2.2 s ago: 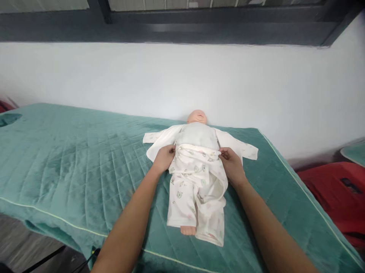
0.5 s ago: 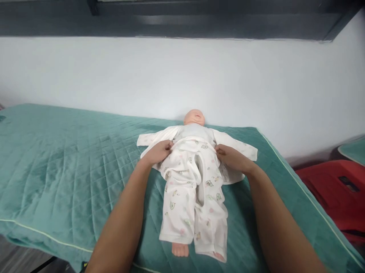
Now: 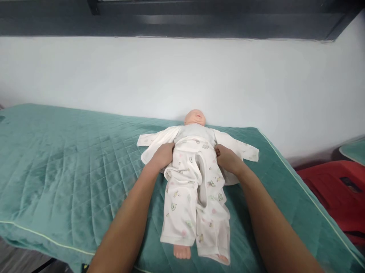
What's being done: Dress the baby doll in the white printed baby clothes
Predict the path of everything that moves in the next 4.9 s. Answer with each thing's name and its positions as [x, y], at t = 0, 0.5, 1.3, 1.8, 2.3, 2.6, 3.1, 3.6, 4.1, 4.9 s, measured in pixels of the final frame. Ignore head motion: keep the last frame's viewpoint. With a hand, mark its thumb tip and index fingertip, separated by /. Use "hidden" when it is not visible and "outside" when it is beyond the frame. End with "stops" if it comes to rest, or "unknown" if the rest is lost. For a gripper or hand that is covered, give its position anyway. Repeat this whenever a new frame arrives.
white printed baby pants: [195, 196] [196, 190] [196, 192] [196, 191] [195, 191] [193, 192] [196, 191] [195, 195] [198, 190] [197, 187]
left hand: [179, 153]/[179, 153] [184, 149]/[186, 148] [182, 152]/[186, 149] [187, 150]/[188, 149] [180, 147]/[184, 148] [175, 145]/[178, 144] [183, 138]/[186, 138] [185, 143]/[183, 145] [183, 131]/[181, 135] [189, 131]/[185, 135]
right hand: [214, 157]/[214, 155] [210, 152]/[209, 149] [214, 155]/[211, 155] [212, 155]/[205, 153] unknown

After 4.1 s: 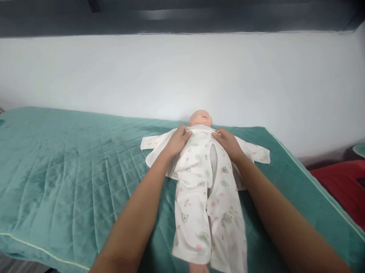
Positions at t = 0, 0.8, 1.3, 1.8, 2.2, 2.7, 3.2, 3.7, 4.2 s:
white printed baby pants: [208, 196] [207, 192] [205, 186] [205, 184] stops
left hand: [190, 132]/[187, 136] [196, 133]/[192, 137] [189, 129]/[191, 127] [188, 138]/[191, 132] [182, 149]/[184, 149] [186, 147]/[187, 150] [188, 151]/[188, 150] [184, 150]/[185, 148] [184, 147]/[189, 147]
right hand: [213, 134]/[216, 140] [209, 131]/[211, 134] [207, 128]/[210, 130] [220, 141]/[216, 139] [221, 149]/[219, 148] [221, 147]/[221, 148] [221, 151]/[218, 150] [219, 155]/[215, 152] [218, 158]/[212, 150]

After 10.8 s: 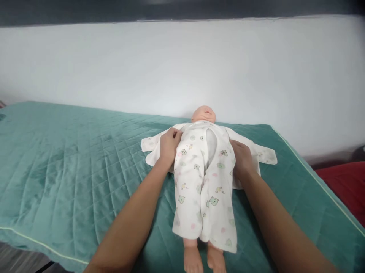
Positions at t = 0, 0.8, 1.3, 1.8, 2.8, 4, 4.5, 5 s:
white printed baby pants: [204, 182] [204, 183] [204, 183] [204, 181] [208, 185] [218, 214] [209, 194] [207, 187]
left hand: [180, 133]/[181, 137] [194, 126]/[191, 130] [192, 124]/[192, 125] unknown
right hand: [229, 143]/[226, 151] [215, 131]/[218, 135] [216, 127]/[221, 131] [218, 132]/[210, 130] [234, 264]/[230, 234] outside outside [205, 246]/[197, 238]

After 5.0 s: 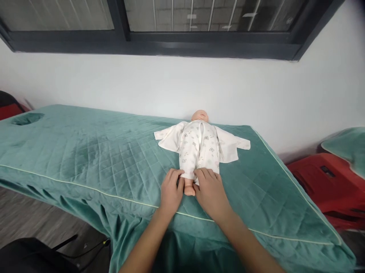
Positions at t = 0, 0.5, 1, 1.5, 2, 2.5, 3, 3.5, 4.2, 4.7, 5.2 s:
white printed baby pants: [199, 150] [200, 152] [200, 152] [200, 155] [202, 156] [203, 154] [204, 156] [204, 157] [203, 154] [205, 155] [202, 158]
left hand: [181, 177]/[185, 174] [183, 184]/[186, 186] [188, 188]/[192, 189] [178, 192]/[182, 192] [182, 195]/[185, 192] [202, 194]/[209, 188] [201, 197]/[208, 193] [186, 189]/[189, 181] [192, 187]/[197, 187] [191, 198]/[197, 192] [181, 155]/[184, 147]
right hand: [197, 181]/[193, 178] [200, 182]/[198, 183] [196, 188]/[193, 182] [204, 194]/[198, 194] [205, 196]/[201, 196] [216, 198]/[216, 191] [222, 204]/[219, 200] [215, 202]/[211, 190] [199, 191]/[195, 183] [205, 197]/[200, 196] [225, 162]/[218, 157]

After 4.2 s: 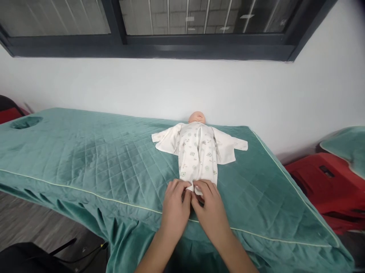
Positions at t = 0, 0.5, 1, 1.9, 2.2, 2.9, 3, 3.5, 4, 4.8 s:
left hand: [188, 190]/[193, 190] [186, 201]/[192, 196] [178, 157]/[181, 150] [185, 156]/[189, 154] [179, 154]/[181, 156] [162, 148]/[159, 146] [161, 147]/[156, 145] [154, 145]/[155, 151] stops
right hand: [195, 193]/[191, 186] [200, 200]/[195, 199] [221, 164]/[215, 159] [209, 160]/[206, 158] [210, 164]/[209, 165] [230, 159]/[228, 156] [233, 157]/[234, 154] [236, 151]/[237, 154] [212, 145]/[213, 142] [205, 125]/[203, 125]

